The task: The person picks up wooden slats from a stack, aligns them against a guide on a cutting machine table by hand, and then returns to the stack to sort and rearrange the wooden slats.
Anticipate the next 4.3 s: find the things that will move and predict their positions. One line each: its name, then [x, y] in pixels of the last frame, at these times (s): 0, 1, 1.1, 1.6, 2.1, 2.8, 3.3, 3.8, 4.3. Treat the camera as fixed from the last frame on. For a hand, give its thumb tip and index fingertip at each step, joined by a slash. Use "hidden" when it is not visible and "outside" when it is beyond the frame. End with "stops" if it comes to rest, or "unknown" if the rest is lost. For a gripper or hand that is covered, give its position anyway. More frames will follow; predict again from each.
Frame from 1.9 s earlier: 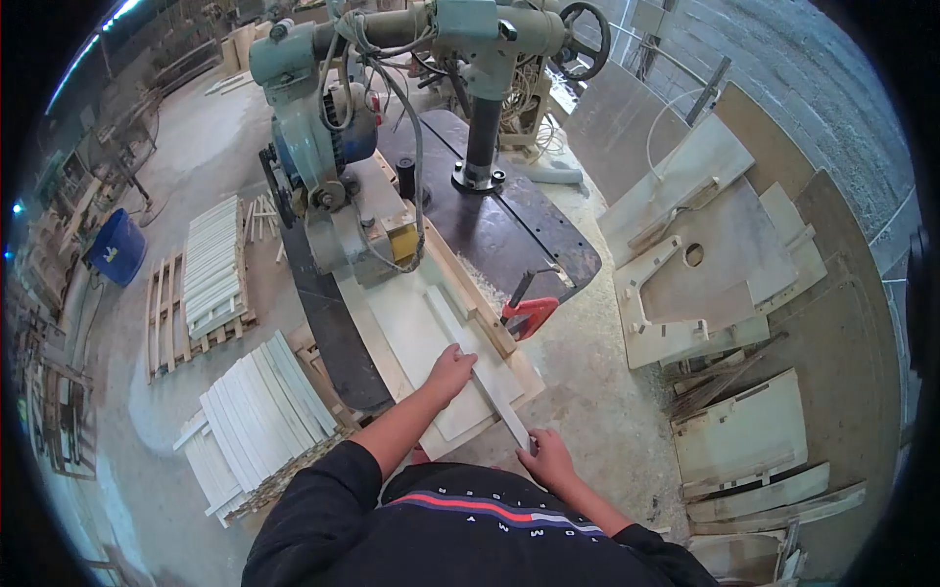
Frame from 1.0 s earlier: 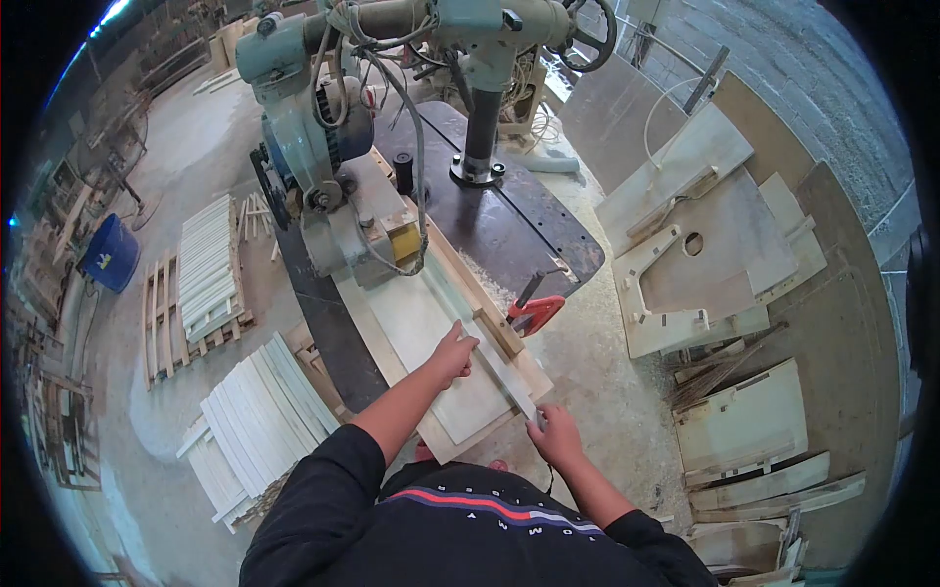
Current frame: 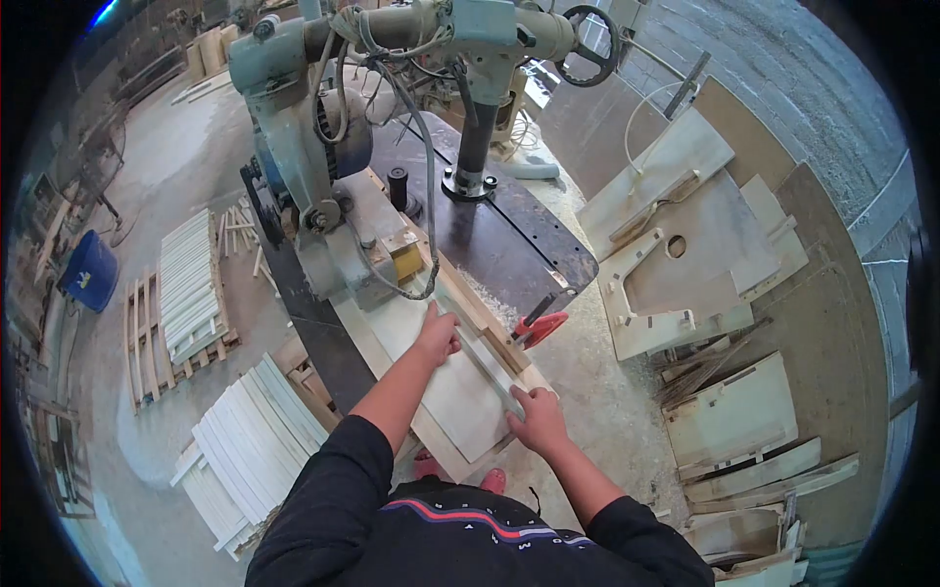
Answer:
single pale wooden slat: [470, 340] [446, 335] [446, 335] [446, 335] hidden hidden hidden hidden hidden
left hand: [456, 321]/[436, 303] [408, 512]/[414, 512] [433, 532]/[438, 532] [438, 582]/[440, 582] outside outside [239, 527]/[244, 531] [223, 481]/[239, 488] [216, 496]/[233, 503]
right hand: [512, 416]/[516, 391] [461, 514]/[467, 507] [463, 531]/[468, 522] [497, 538]/[502, 524] [429, 576]/[437, 563] [328, 542]/[338, 530] [236, 486]/[240, 467] [239, 464]/[238, 445] [240, 464]/[239, 444]

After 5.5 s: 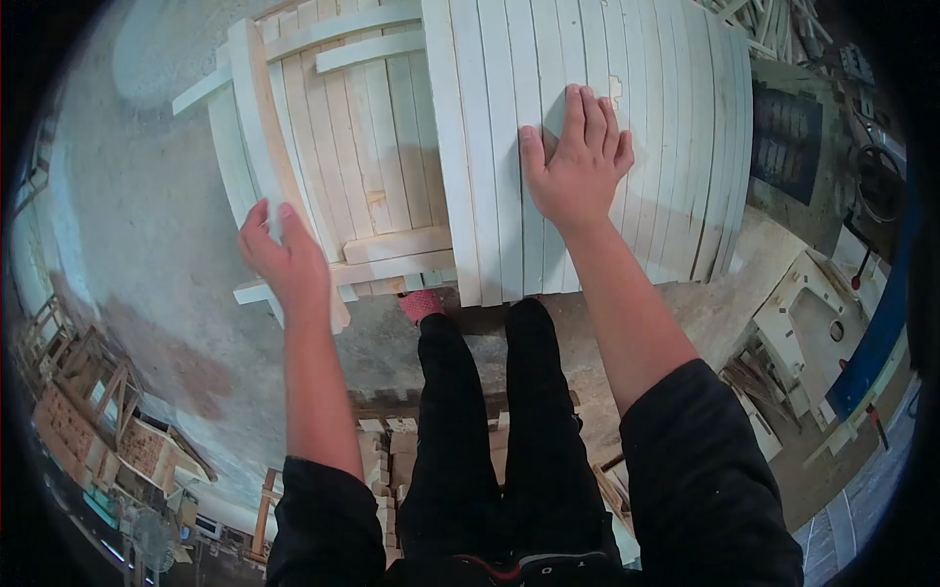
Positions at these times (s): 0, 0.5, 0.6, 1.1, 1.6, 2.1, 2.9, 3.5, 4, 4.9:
bunch of pale wooden slats: [275, 169] [274, 180] [274, 180] [274, 180] [274, 180] [274, 180] [274, 180] hidden hidden [303, 235]
bunch of pale wooden slats: [448, 139] [451, 147] [437, 144] [314, 163] stops
bunch of pale wooden slats: [474, 139] [474, 139] [474, 139] [474, 139] [474, 139] [478, 141] [375, 240] [259, 304] [249, 252] [266, 238]
bunch of pale wooden slats: [501, 139] [501, 139] [501, 139] [501, 139] [501, 139] [507, 143] [406, 243] [270, 309] [287, 238] [312, 228]
left hand: [287, 205]/[271, 202] [441, 148]/[455, 162] [431, 156]/[443, 171] [314, 190]/[325, 196] [385, 170]/[372, 161] [509, 146]/[489, 145] [427, 278]/[419, 246] [280, 292]/[303, 274] [271, 226]/[271, 216] [258, 202]/[285, 186]
right hand: [531, 134]/[577, 91] [532, 133]/[577, 90] [531, 132]/[578, 91] [531, 133]/[576, 90] [531, 133]/[577, 91] [535, 134]/[578, 93] [442, 226]/[452, 206] [290, 272]/[303, 274] [303, 203]/[325, 221] [313, 188]/[330, 157]

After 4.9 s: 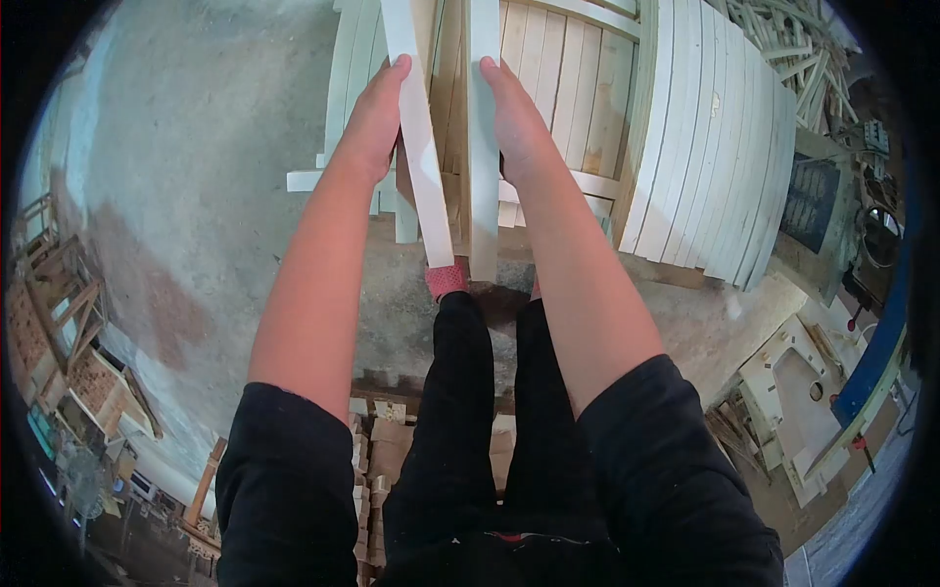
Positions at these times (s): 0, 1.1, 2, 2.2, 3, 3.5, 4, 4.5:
bunch of pale wooden slats: [405, 132] hidden [461, 65] stops
bunch of pale wooden slats: [411, 88] [412, 57] stops
bunch of pale wooden slats: [483, 91] [439, 66] stops
bunch of pale wooden slats: [654, 114] [654, 114] [629, 100] [597, 85] [559, 79] stops
bunch of pale wooden slats: [676, 117] [676, 117] [676, 117] [676, 117] [656, 114] [624, 100] [614, 103] [614, 103]
left hand: [404, 60]/[413, 72] [369, 49]/[377, 38] [633, 99]/[610, 92] [597, 90]/[583, 84] [666, 110]/[641, 114] [634, 103]/[607, 109] [708, 138]/[676, 99] [704, 141]/[662, 131]
right hand: [485, 65]/[483, 61] [572, 51]/[566, 44] [700, 116]/[741, 115] [698, 117]/[742, 115] [699, 117]/[741, 116] [699, 117]/[741, 116] [711, 117]/[740, 115] [722, 118]/[743, 116]

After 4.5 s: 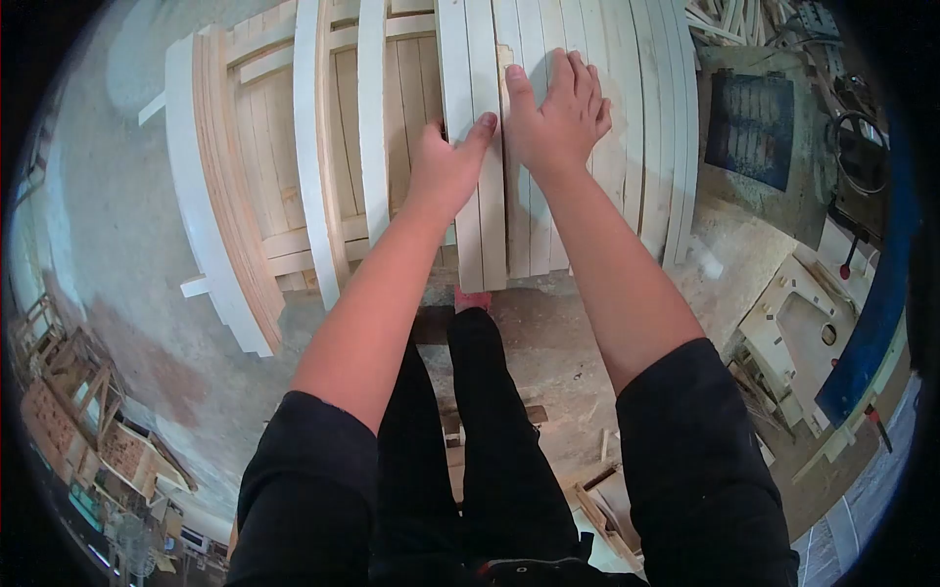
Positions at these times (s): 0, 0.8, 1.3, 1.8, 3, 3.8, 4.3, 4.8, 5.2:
bunch of pale wooden slats: [458, 125] [316, 170] [300, 149] [299, 149] [294, 164] [279, 142] stops
bunch of pale wooden slats: [486, 125] [372, 155] [370, 134] [380, 139] [321, 159] [303, 142] stops
bunch of slats with chipped top: [515, 117] [515, 117] [515, 117] [515, 117] [515, 117] [501, 114] [493, 110] [475, 121] [413, 116]
left hand: [493, 118]/[458, 125] [312, 168]/[325, 177] [302, 150]/[299, 185] [294, 150]/[298, 159] [285, 144]/[309, 142] [536, 121]/[495, 120] [546, 130]/[515, 118] [501, 111]/[491, 127] [418, 106]/[410, 130]
right hand: [510, 75]/[567, 53] [350, 136]/[365, 156] [356, 124]/[379, 160] [378, 116]/[374, 134] [301, 132]/[337, 120] [616, 125]/[655, 105] stops

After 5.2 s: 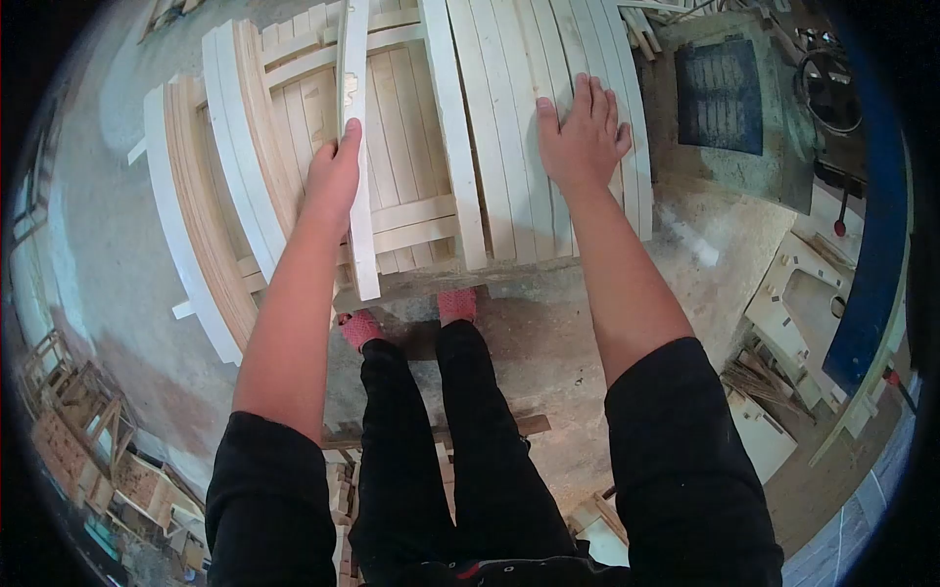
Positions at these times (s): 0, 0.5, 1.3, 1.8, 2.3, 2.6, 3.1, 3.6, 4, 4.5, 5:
bunch of slats with chipped top: [352, 132] [336, 130] stops
bunch of pale wooden slats: [454, 117] [454, 117] [359, 119] [389, 127] [389, 115] [389, 115] [389, 115] [389, 115] [389, 115] [389, 115] [386, 124]
bunch of pale wooden slats: [480, 114] [480, 114] [480, 114] [480, 114] [476, 110] [474, 108] [469, 120] [398, 156] [332, 153] [339, 139] [343, 134]
bunch of pale wooden slats: [504, 112] [504, 112] [504, 112] [504, 112] [504, 112] [500, 107] [497, 120] [430, 152] [401, 139] [402, 131] [402, 127]
left hand: [352, 122]/[356, 146] [394, 97]/[363, 84] [403, 135]/[377, 141] [426, 147]/[399, 151] [512, 145]/[461, 140] [520, 140]/[499, 141] [514, 144]/[491, 147] [420, 235]/[397, 213] [345, 173]/[335, 178] [348, 164]/[325, 164] [350, 160]/[342, 155]
right hand: [547, 105]/[588, 78] [548, 106]/[588, 79] [548, 107]/[587, 79] [548, 106]/[587, 78] [549, 107]/[588, 80] [549, 108]/[588, 81] [547, 106]/[589, 79] [419, 156]/[415, 149] [385, 111]/[399, 118] [383, 122]/[406, 123] [390, 116]/[402, 111]

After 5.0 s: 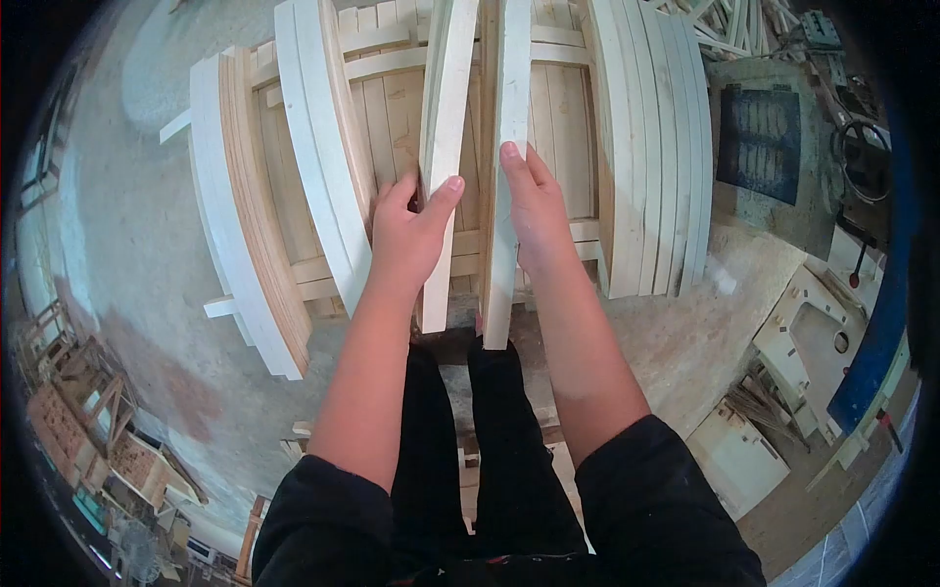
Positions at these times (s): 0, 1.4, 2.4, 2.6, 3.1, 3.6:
bunch of pale wooden slats: [304, 161] [304, 161] [304, 161] [304, 161] [318, 197] outside
bunch of pale wooden slats: [327, 158] [327, 158] [327, 158] [327, 158] [347, 187] outside
bunch of pale wooden slats: [510, 154] [479, 158] stops
left hand: [457, 182]/[436, 170] [456, 190]/[455, 175] [377, 363]/[393, 316] [323, 338]/[311, 299] [315, 195]/[339, 186] outside
right hand: [507, 145]/[505, 135] [481, 154]/[478, 138] [480, 294]/[500, 224] [352, 296]/[387, 229] [332, 198]/[346, 181] outside

